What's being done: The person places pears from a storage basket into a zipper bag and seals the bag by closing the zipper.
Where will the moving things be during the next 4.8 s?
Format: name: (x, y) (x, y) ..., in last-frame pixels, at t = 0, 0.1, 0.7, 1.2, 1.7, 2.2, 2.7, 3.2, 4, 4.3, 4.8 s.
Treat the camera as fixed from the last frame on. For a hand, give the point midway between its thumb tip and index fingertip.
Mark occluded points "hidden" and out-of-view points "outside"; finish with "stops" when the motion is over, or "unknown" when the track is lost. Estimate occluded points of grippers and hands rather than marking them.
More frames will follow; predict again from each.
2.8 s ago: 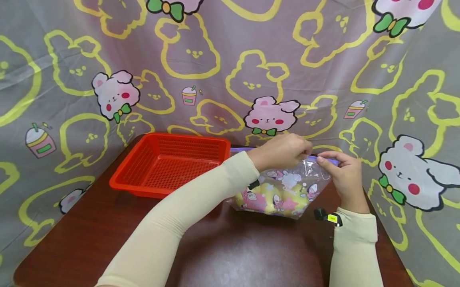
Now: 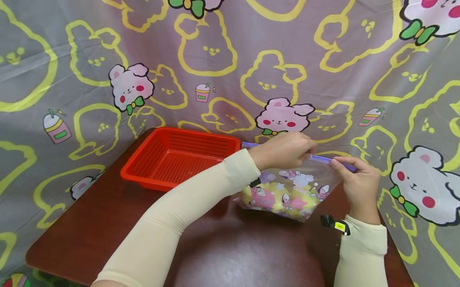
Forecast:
left hand: (310, 156) (309, 156) (304, 155) (300, 153) (299, 153) (297, 150) (299, 152) (298, 155) (301, 157) (299, 157) (294, 156)
right hand: (334, 159) (335, 159) (335, 159) (336, 159) (336, 160) (332, 155) (321, 150) (312, 155) (314, 158) stops

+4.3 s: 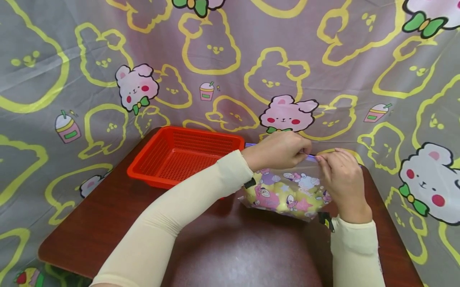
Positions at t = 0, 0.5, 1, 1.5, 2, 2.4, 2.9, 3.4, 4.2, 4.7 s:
left hand: (303, 155) (299, 155) (295, 154) (292, 152) (288, 150) (287, 150) (286, 147) (287, 147) (288, 145) (288, 149)
right hand: (319, 158) (319, 158) (319, 158) (319, 157) (320, 157) (319, 157) (311, 152) (298, 148) (299, 150) (297, 152)

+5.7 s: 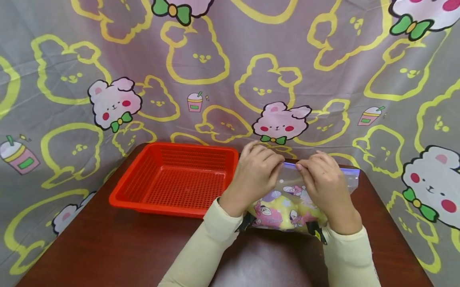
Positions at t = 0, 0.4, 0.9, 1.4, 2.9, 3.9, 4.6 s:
left hand: (283, 162) (281, 161) (278, 160) (276, 159) (272, 157) (274, 164) (273, 164)
right hand: (298, 166) (299, 166) (299, 165) (300, 164) (300, 162) (283, 166) (283, 164)

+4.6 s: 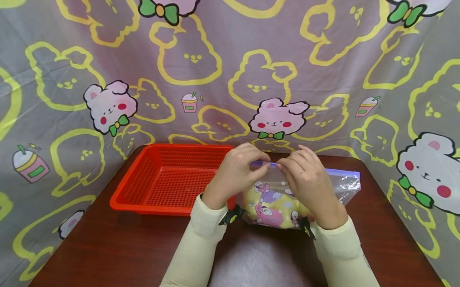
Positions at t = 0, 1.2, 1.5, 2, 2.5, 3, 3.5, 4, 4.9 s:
left hand: (269, 164) (261, 161) (260, 160) (256, 159) (254, 158) (254, 158) (250, 158) (250, 161) (245, 156)
right hand: (279, 164) (280, 163) (280, 163) (281, 162) (282, 163) (282, 163) (284, 161) (284, 161) (330, 151)

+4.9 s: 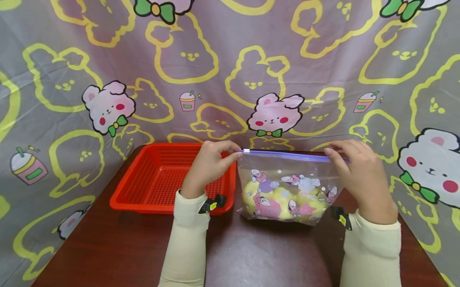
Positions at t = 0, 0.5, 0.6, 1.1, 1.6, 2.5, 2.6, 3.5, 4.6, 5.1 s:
printed clear zipper bag of pears: (287, 188) (288, 187) (288, 187) (287, 186) (288, 186) (296, 211) (298, 218) (295, 204) (289, 197) (286, 194)
left hand: (242, 155) (242, 155) (241, 154) (240, 153) (240, 152) (239, 174) (238, 179) (244, 155) (247, 150) (244, 152)
right hand: (328, 149) (342, 160) (344, 163) (351, 165) (352, 161) (375, 189) (380, 194) (350, 163) (326, 159) (320, 159)

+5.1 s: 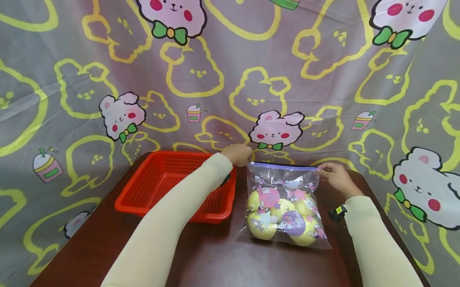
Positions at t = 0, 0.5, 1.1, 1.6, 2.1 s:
left hand: (245, 161) (248, 162) (243, 158) (208, 157) (179, 155)
right hand: (318, 171) (316, 173) (318, 174) (337, 177) (352, 176)

